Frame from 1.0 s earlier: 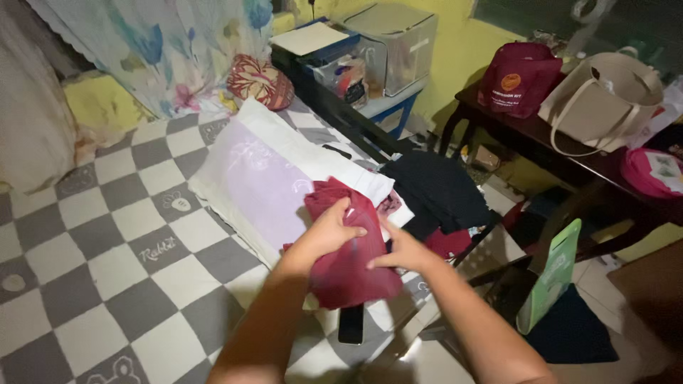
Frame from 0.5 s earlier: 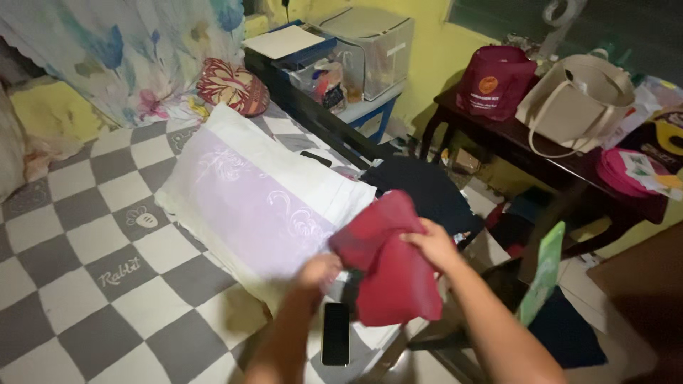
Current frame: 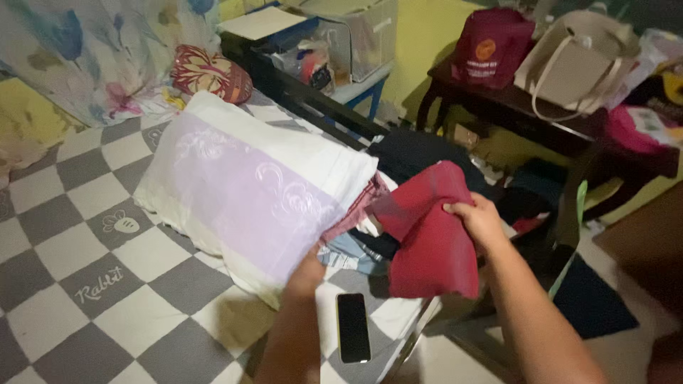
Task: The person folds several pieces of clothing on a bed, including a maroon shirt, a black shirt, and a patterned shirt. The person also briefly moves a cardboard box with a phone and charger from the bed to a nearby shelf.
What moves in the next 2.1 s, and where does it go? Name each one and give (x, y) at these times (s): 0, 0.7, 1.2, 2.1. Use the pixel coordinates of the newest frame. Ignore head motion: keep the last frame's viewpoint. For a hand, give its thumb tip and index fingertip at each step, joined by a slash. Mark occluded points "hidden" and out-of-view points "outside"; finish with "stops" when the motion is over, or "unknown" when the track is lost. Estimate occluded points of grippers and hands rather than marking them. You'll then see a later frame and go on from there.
folded maroon shirt: (429, 231) (328, 275) stops
white and lilac pillow: (254, 192) (218, 169) (227, 170) (232, 206)
black phone with yellow-green case: (353, 327) (353, 327) (349, 326) (388, 267)
left hand: (318, 253)/(314, 247) (236, 224)/(230, 209) (248, 221)/(245, 204) (330, 299)/(327, 292)
right hand: (447, 205)/(445, 196) (342, 228)/(339, 227) (336, 324)/(365, 291) (390, 299)/(409, 258)

